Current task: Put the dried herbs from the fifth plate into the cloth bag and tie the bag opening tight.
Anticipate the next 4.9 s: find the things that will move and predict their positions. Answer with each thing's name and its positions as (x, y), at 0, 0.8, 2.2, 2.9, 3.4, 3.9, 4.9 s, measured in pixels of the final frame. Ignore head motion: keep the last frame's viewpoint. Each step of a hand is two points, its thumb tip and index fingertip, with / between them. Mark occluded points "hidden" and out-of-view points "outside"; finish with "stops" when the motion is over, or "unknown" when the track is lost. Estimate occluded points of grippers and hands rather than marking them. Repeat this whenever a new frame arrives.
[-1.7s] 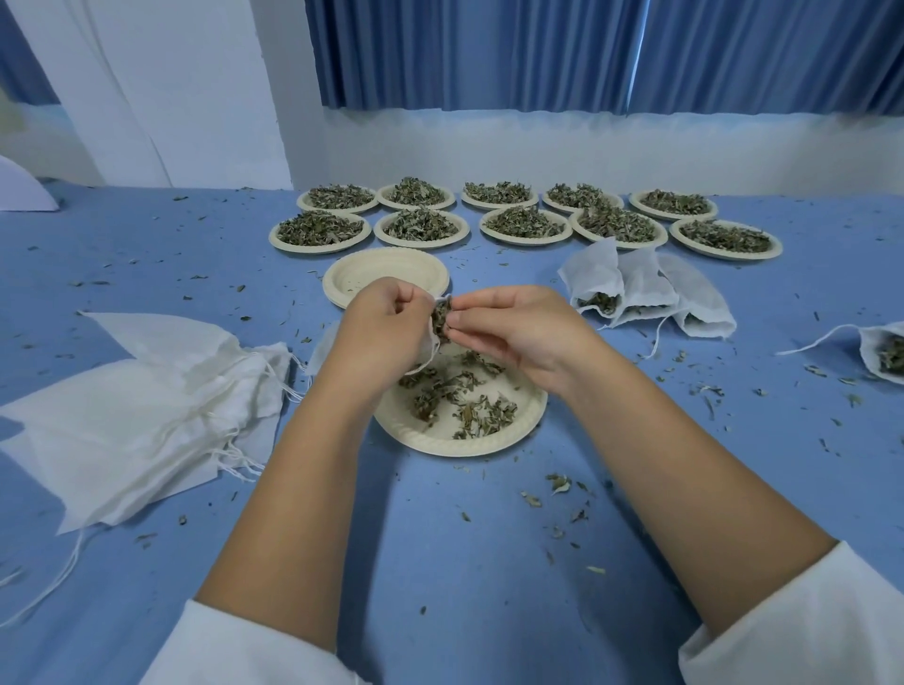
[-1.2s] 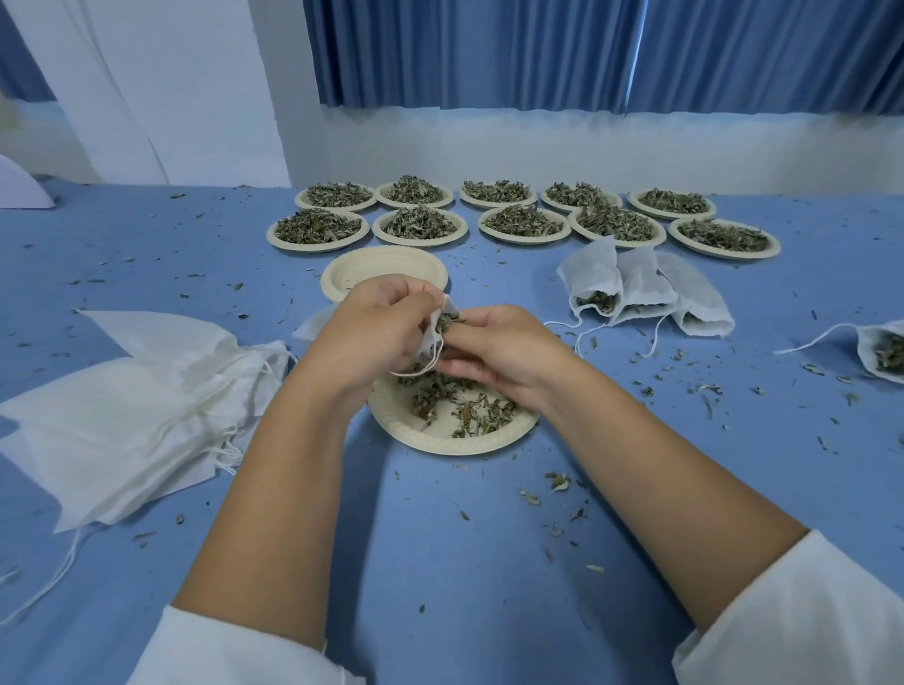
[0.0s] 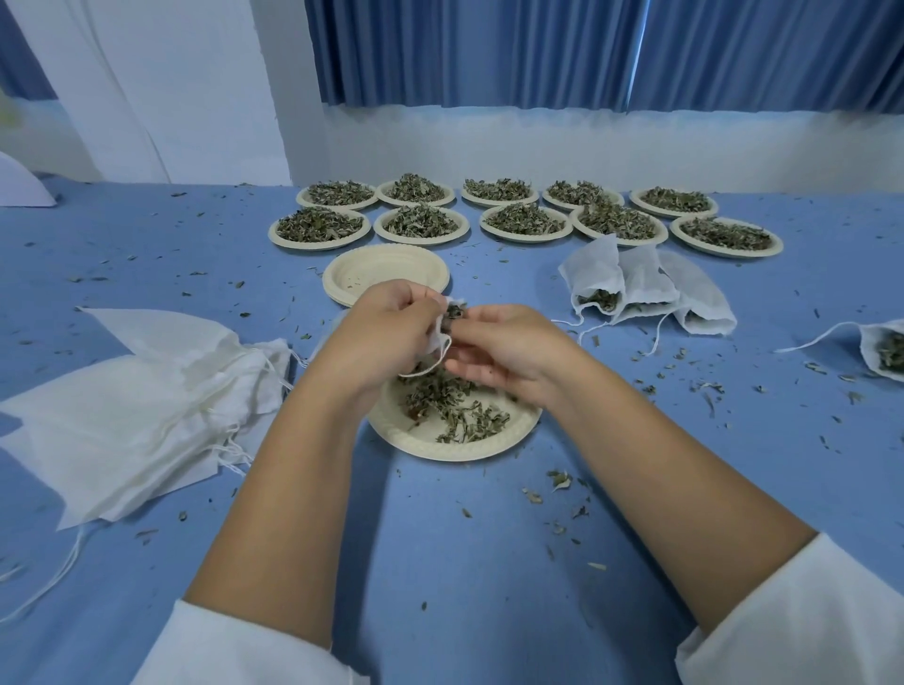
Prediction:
white drawstring cloth bag: (435, 333) (429, 317) (459, 334) (444, 327) (442, 325) (443, 327) (421, 311)
left hand: (436, 300)/(448, 311) (406, 294)/(421, 303) (457, 305)/(475, 315) (437, 295)/(455, 311) (426, 295)/(451, 304) (432, 291)/(447, 299) (392, 285)/(403, 294)
right hand: (436, 327)/(438, 328) (445, 300)/(468, 297) (449, 331)/(459, 330) (441, 336)/(435, 322) (432, 326)/(439, 333) (422, 317)/(413, 334) (459, 368)/(410, 394)

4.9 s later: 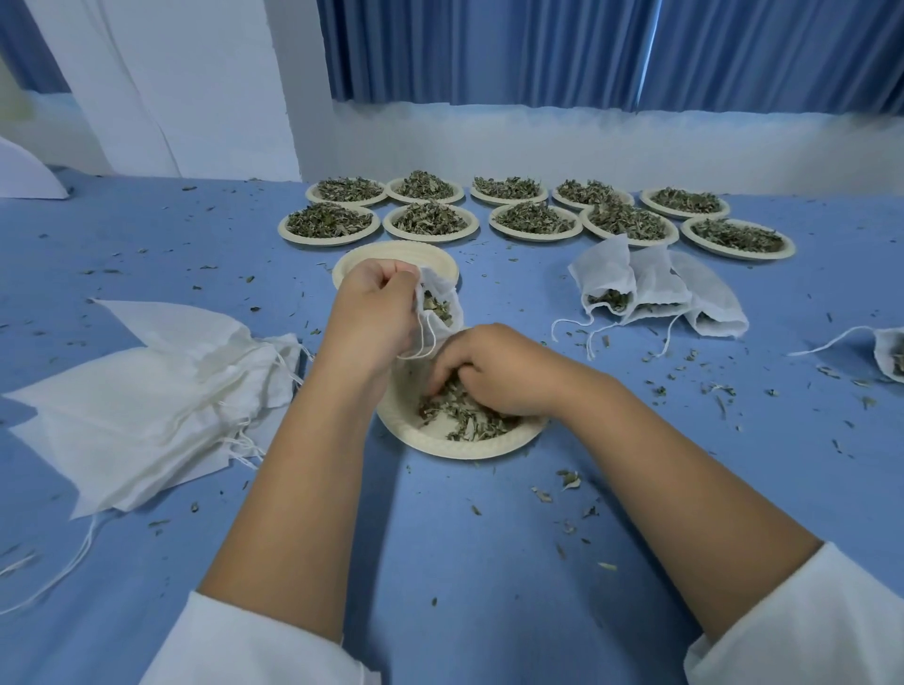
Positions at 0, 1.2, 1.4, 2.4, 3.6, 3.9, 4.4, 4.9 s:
white drawstring cloth bag: (434, 308) (436, 307) (436, 306) (438, 306) (443, 322) (457, 340) (453, 342) (455, 330)
bunch of dried herbs: (463, 410) (451, 405) (451, 404) (435, 405) (472, 313) (479, 319) (475, 319) (469, 312)
left hand: (405, 281)/(416, 290) (408, 280)/(417, 297) (408, 275)/(421, 290) (410, 277)/(422, 296) (430, 279)/(444, 282) (455, 298)/(471, 303) (456, 298)/(468, 306) (445, 288)/(460, 293)
right hand: (470, 365)/(420, 391) (452, 396)/(411, 375) (471, 399)/(436, 366) (417, 428)/(398, 409) (460, 308)/(454, 295) (469, 324)/(465, 329) (479, 314)/(468, 309) (477, 301)/(459, 292)

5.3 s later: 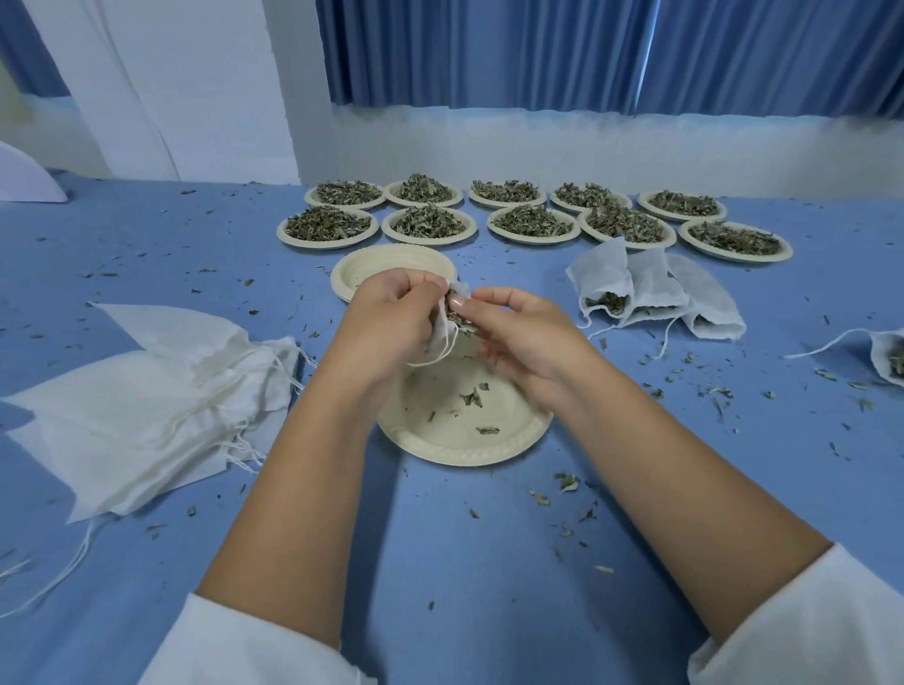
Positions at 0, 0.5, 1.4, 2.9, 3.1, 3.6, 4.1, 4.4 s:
bunch of dried herbs: (459, 314) (462, 331) (452, 326) (434, 308) (436, 306) (437, 309) stops
left hand: (437, 284)/(452, 298) (446, 296)/(462, 308) (432, 286)/(445, 290) (405, 277)/(421, 281) (398, 279)/(416, 280) (406, 278)/(420, 282) (405, 281)/(418, 282) (418, 281)/(430, 288)
right hand: (446, 304)/(460, 302) (445, 321)/(453, 323) (453, 326)/(464, 340) (465, 322)/(453, 327) (483, 348)/(481, 359) (463, 451)/(422, 404) (443, 416)/(432, 413) (453, 323)/(450, 310)

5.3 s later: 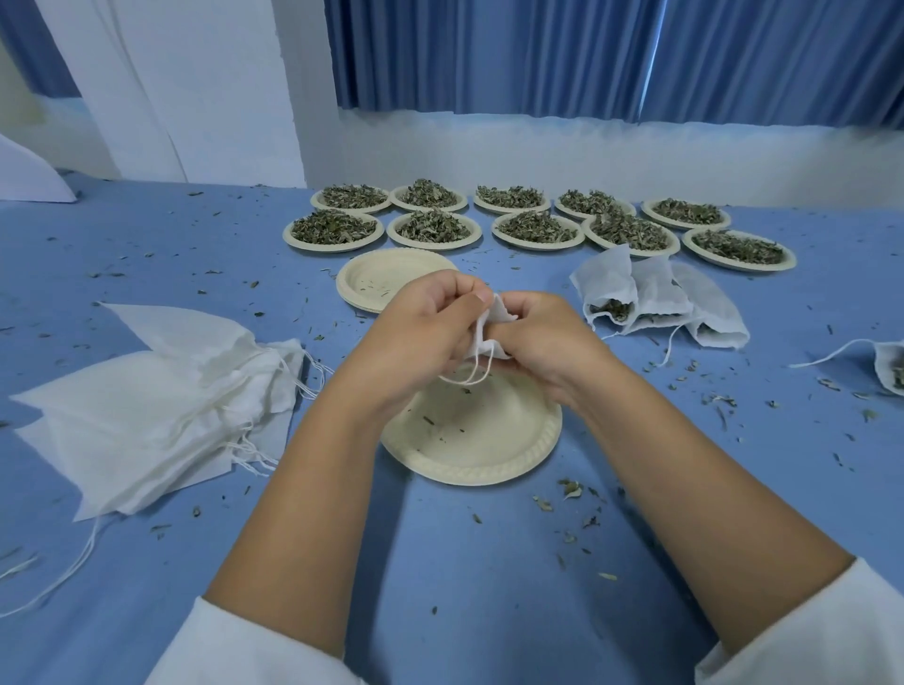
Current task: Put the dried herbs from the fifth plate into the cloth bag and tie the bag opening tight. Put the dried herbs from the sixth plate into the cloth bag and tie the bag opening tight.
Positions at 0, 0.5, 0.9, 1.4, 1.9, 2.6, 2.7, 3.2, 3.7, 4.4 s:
white drawstring cloth bag: (484, 331) (459, 307) (467, 308) (472, 315) (466, 315) (592, 231) (625, 227) (641, 250) stops
bunch of dried herbs: (458, 309) (466, 304) (463, 305) (461, 306) (458, 307) hidden hidden hidden (646, 270) (649, 271)
left hand: (483, 294)/(496, 314) (437, 271)/(451, 283) (442, 272)/(457, 285) (462, 285)/(473, 292) (441, 271)/(455, 281) (454, 290)/(457, 284) (452, 295)/(452, 289) (448, 305)/(450, 299) (448, 307)/(453, 305) (416, 351)/(401, 336)
right hand: (462, 340)/(465, 336) (466, 300)/(469, 316) (481, 317)/(473, 317) (468, 307)/(486, 326) (483, 269)/(473, 322) (621, 260)/(587, 251) (655, 258)/(622, 245) (655, 272)/(652, 247) (645, 275)/(671, 233) (569, 280)/(569, 282)

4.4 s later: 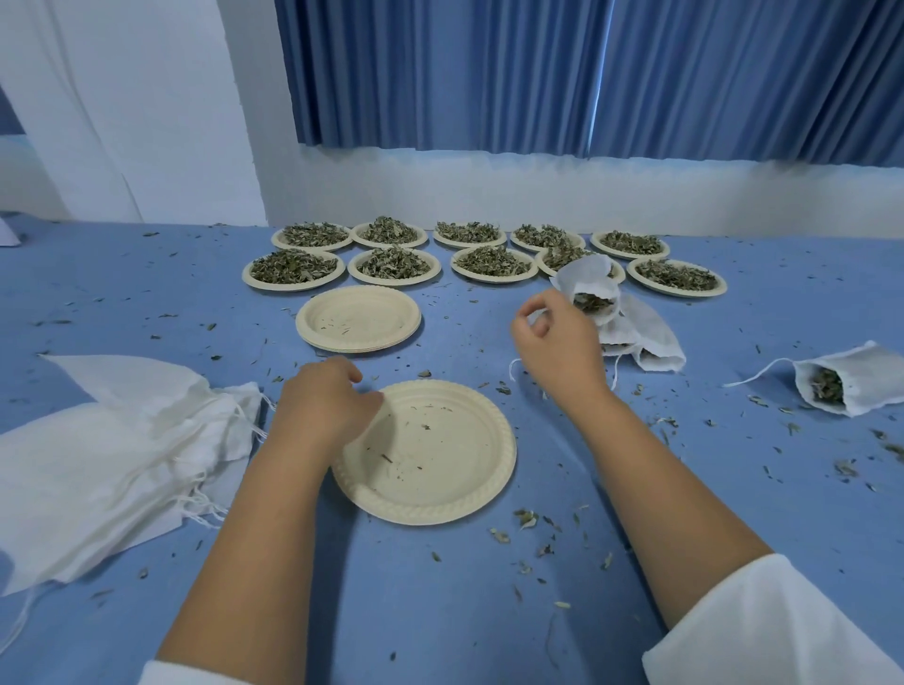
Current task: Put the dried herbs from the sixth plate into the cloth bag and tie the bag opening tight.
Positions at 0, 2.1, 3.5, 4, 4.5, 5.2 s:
beige paper plate: (425, 451) (359, 316) stops
beige paper plate with dried herbs: (394, 266) (388, 253) (404, 438) (402, 445) stops
white drawstring cloth bag: (140, 387) (140, 387) (140, 387) (140, 387) (203, 307) (348, 338)
left hand: (375, 389)/(360, 375) (322, 315)/(300, 304) (329, 383)/(335, 403) unknown
right hand: (518, 315)/(518, 317) (412, 270)/(418, 271) (442, 344)/(453, 359) (182, 396)/(180, 368) (252, 315)/(245, 327) (376, 346)/(384, 374)

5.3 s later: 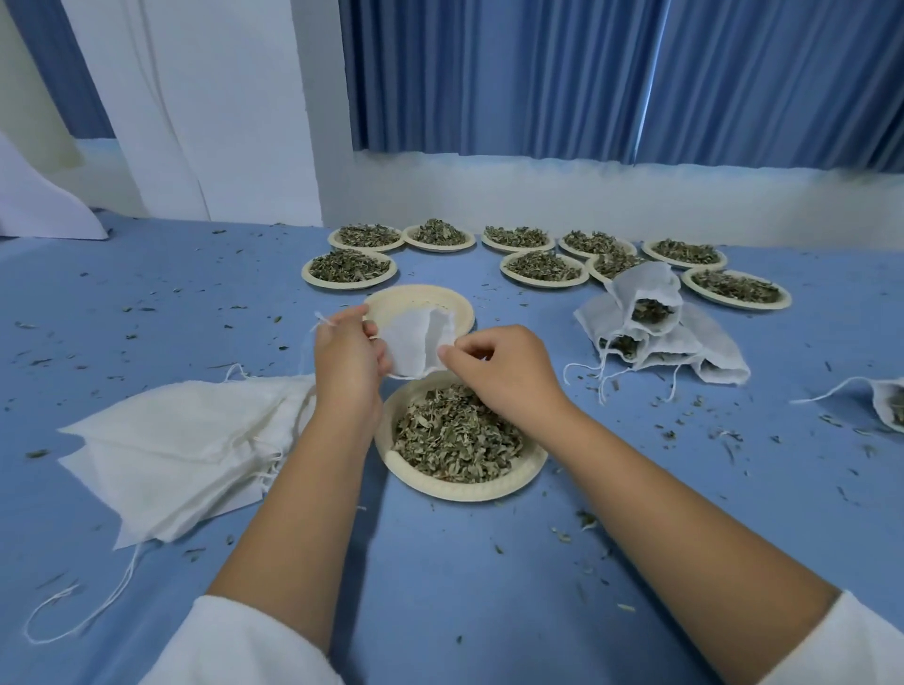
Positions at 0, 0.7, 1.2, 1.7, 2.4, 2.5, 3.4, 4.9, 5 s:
white drawstring cloth bag: (415, 340) (435, 341) (420, 338) (434, 334) (400, 332) (397, 330) (387, 331) (406, 338) (444, 348)
left hand: (360, 319)/(365, 310) (422, 328)/(423, 332) (394, 323)/(402, 312) (429, 342)/(428, 334) (453, 351)/(444, 357) (468, 360)/(448, 359) (450, 369)/(457, 377) (463, 373)/(464, 374) (448, 358)/(448, 362)
right hand: (444, 350)/(454, 378) (443, 399)/(452, 369) (452, 420)/(449, 385) (464, 381)/(471, 362) (462, 382)/(462, 375) (466, 385)/(459, 380) (460, 390)/(470, 378) (459, 370)/(469, 374) (451, 358)/(453, 373)

